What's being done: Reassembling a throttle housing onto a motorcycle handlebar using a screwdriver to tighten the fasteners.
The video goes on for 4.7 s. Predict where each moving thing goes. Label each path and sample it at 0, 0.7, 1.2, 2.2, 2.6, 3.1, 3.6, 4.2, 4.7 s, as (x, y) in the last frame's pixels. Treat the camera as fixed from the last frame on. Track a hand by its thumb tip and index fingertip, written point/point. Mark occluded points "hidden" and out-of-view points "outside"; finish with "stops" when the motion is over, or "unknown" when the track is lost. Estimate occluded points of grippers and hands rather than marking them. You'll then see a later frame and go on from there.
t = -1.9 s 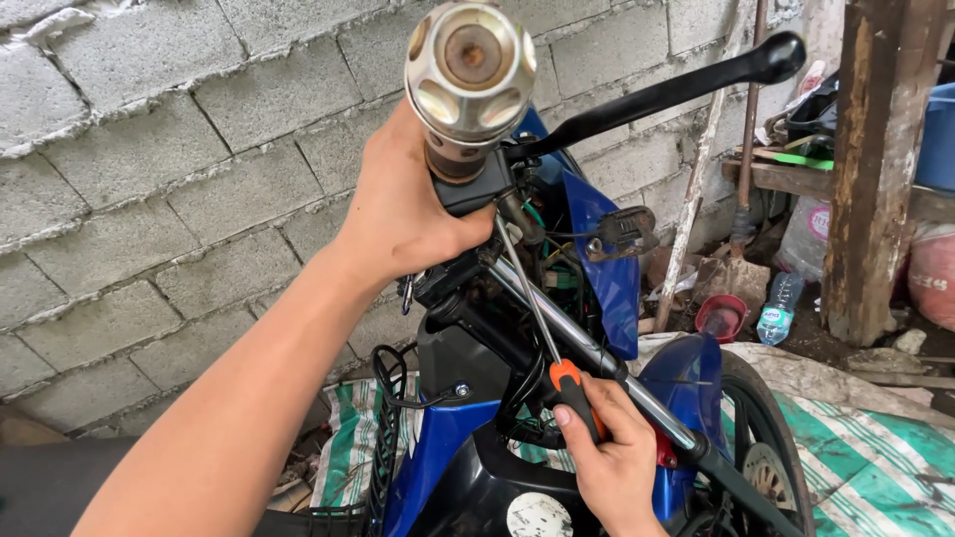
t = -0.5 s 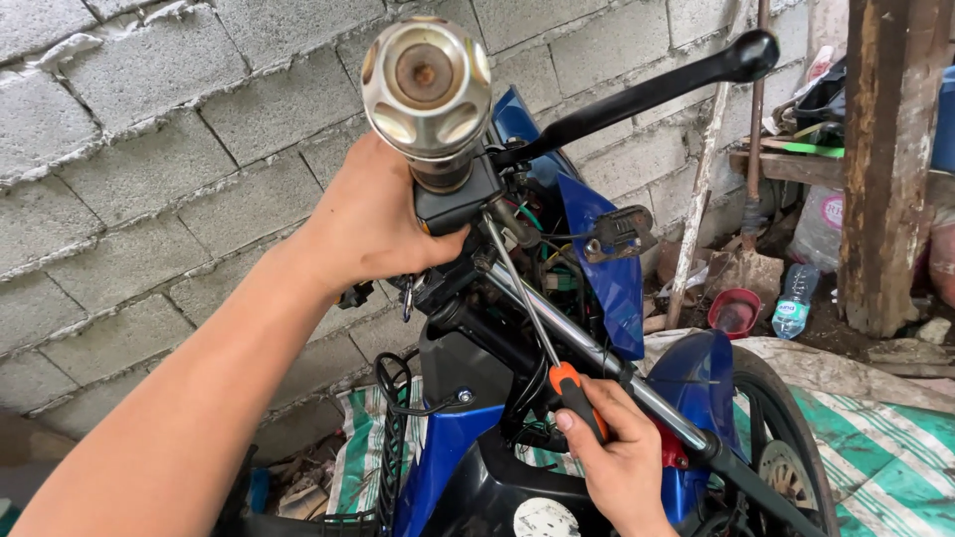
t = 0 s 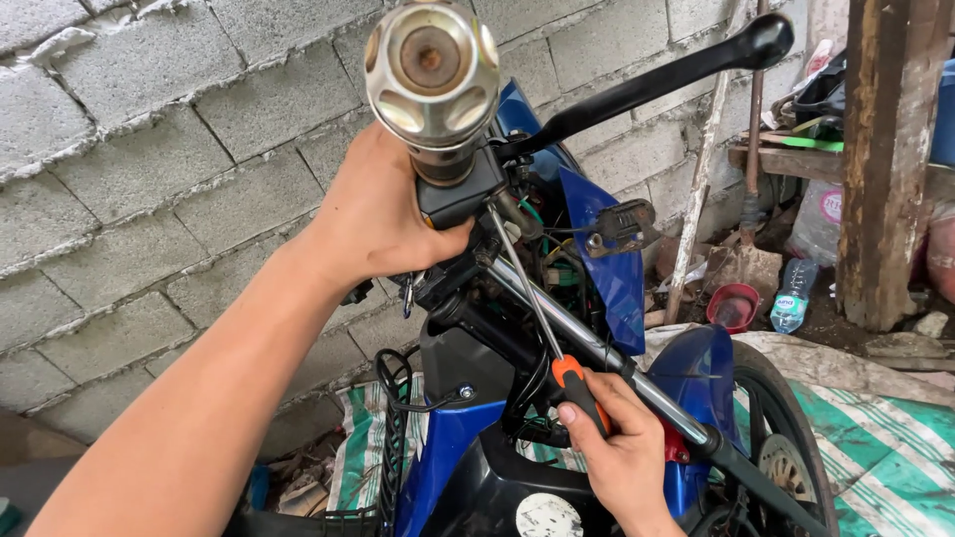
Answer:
left hand: (467, 216)/(463, 149) (470, 219)/(465, 110) (471, 222)/(466, 102) (473, 220)/(465, 89) (473, 225)/(461, 100) (472, 222)/(464, 96) (470, 223)/(465, 104) (475, 224)/(462, 91) (477, 227)/(467, 92)
right hand: (561, 406)/(568, 372) (563, 408)/(571, 372) (601, 411)/(550, 394) (552, 413)/(566, 386) (569, 402)/(576, 375) (551, 405)/(573, 381) (552, 408)/(569, 384) (564, 398)/(569, 377) (570, 394)/(589, 376)

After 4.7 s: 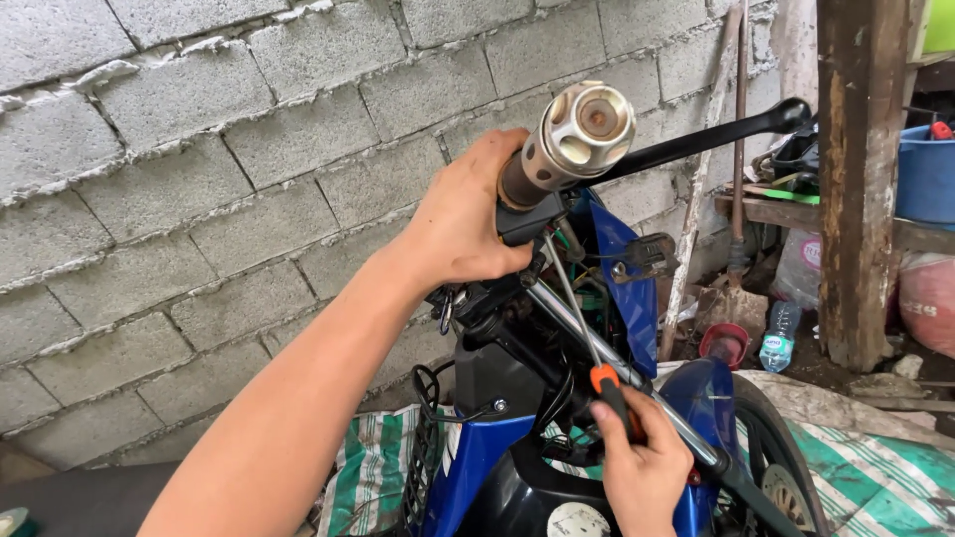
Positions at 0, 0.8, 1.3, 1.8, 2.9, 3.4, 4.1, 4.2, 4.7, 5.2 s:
orange and black screwdriver: (600, 368) (591, 378) (588, 378) (582, 378) (632, 368) stops
left hand: (530, 250)/(529, 139) (527, 248)/(532, 139) (528, 249)/(535, 141) (529, 247)/(534, 140) (556, 243)/(515, 148) (556, 243)/(504, 151) (552, 233)/(493, 151) stops
right hand: (597, 411)/(613, 394) (614, 407)/(594, 394) (611, 408)/(586, 400) (604, 408)/(575, 404) (621, 420)/(649, 402) (624, 423)/(640, 401) (661, 414)/(632, 407) (644, 417)/(641, 402) (618, 428)/(631, 402) (643, 423)/(638, 401)

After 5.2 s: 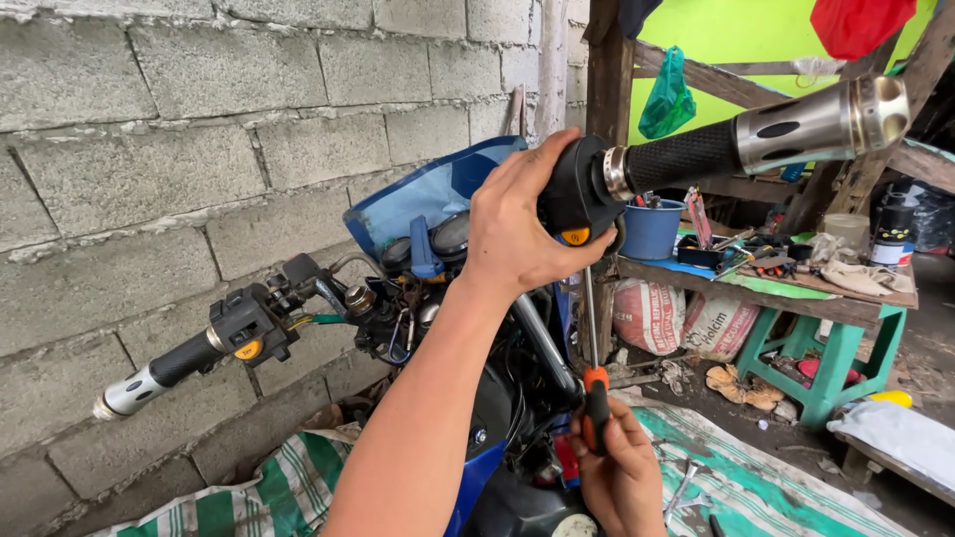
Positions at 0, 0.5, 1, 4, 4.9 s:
left hand: (610, 228)/(575, 134) (609, 229)/(575, 132) (609, 228)/(575, 131) (673, 226)/(643, 133) (637, 231)/(621, 139)

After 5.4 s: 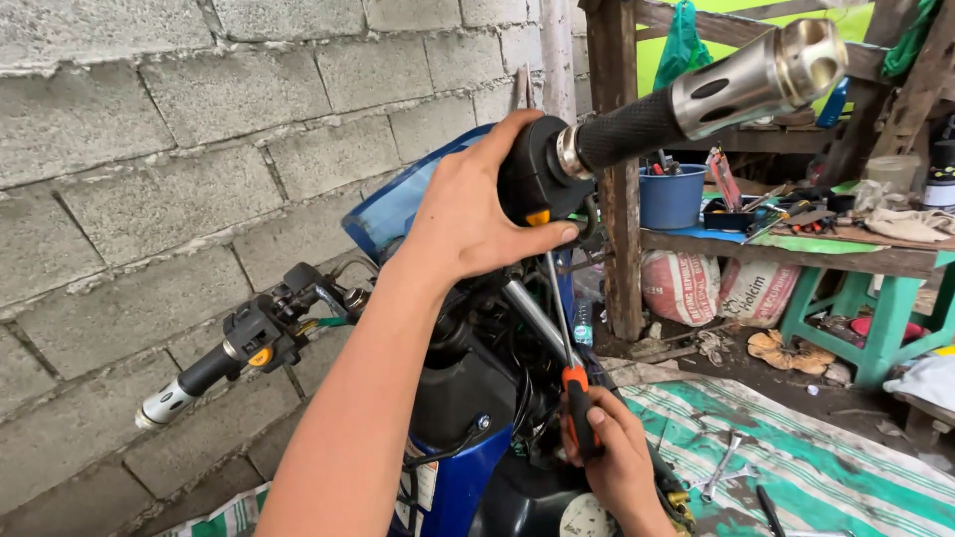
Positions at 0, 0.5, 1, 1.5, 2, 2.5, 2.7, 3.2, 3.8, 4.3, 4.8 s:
orange and black screwdriver: (571, 368) (576, 375) (584, 369) (584, 366) (591, 370) (600, 358) (592, 360) (583, 370) (573, 371) (579, 361) (589, 358)
left hand: (570, 229)/(548, 119) (527, 259)/(523, 108) (554, 266)/(518, 113) (560, 260)/(516, 114) (556, 262)/(515, 111) (561, 253)/(514, 113) (564, 248)/(511, 110) (565, 216)/(519, 117) (570, 217)/(519, 118) (572, 217)/(516, 120) (574, 217)/(509, 120)
right hand: (589, 409)/(563, 402) (586, 409)/(569, 404) (591, 407)/(577, 399) (588, 405)/(579, 384) (610, 427)/(600, 407) (628, 403)/(605, 392) (626, 401)/(597, 393) (581, 420)/(594, 403) (586, 424)/(589, 394) (610, 414)/(597, 389) (610, 421)/(599, 388)

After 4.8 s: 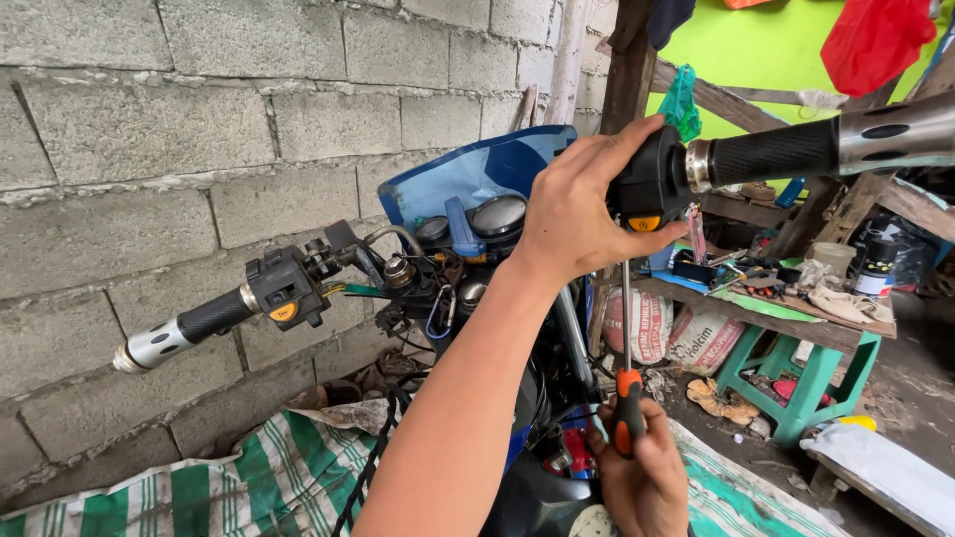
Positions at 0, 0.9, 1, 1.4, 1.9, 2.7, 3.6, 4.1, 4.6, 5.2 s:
right hand: (649, 436)/(631, 403) (621, 437)/(627, 408) (626, 439)/(624, 406) (625, 438)/(623, 410) (633, 419)/(620, 399) (646, 434)/(621, 408) (647, 432)/(623, 413) (652, 429)/(629, 409) (640, 439)/(625, 416) (641, 428)/(624, 414)

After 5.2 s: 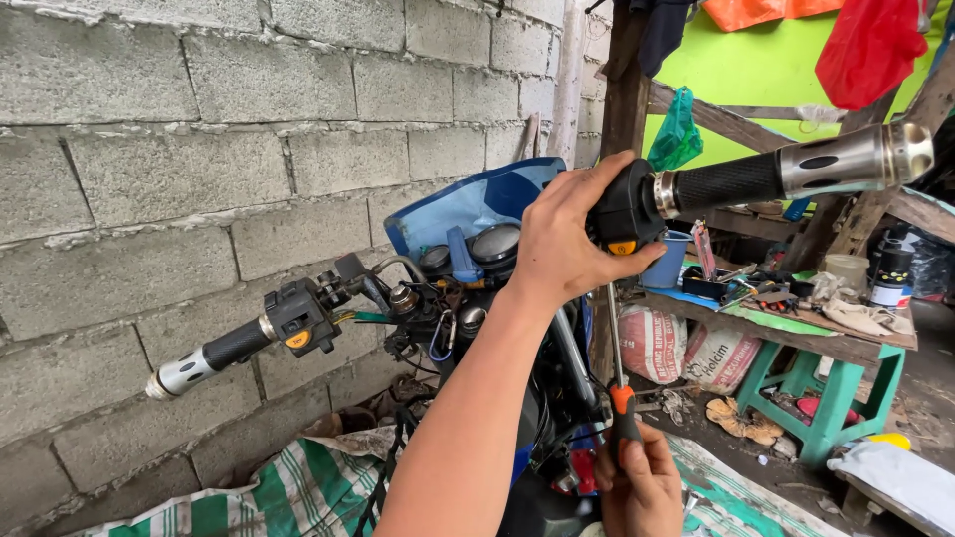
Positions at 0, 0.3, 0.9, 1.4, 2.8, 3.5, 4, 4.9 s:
right hand: (637, 443)/(621, 430) (661, 444)/(616, 425) (622, 454)/(633, 430) (626, 453)/(633, 429) (627, 434)/(597, 423) (610, 435)/(619, 421) (624, 434)/(642, 422) (636, 444)/(620, 436)

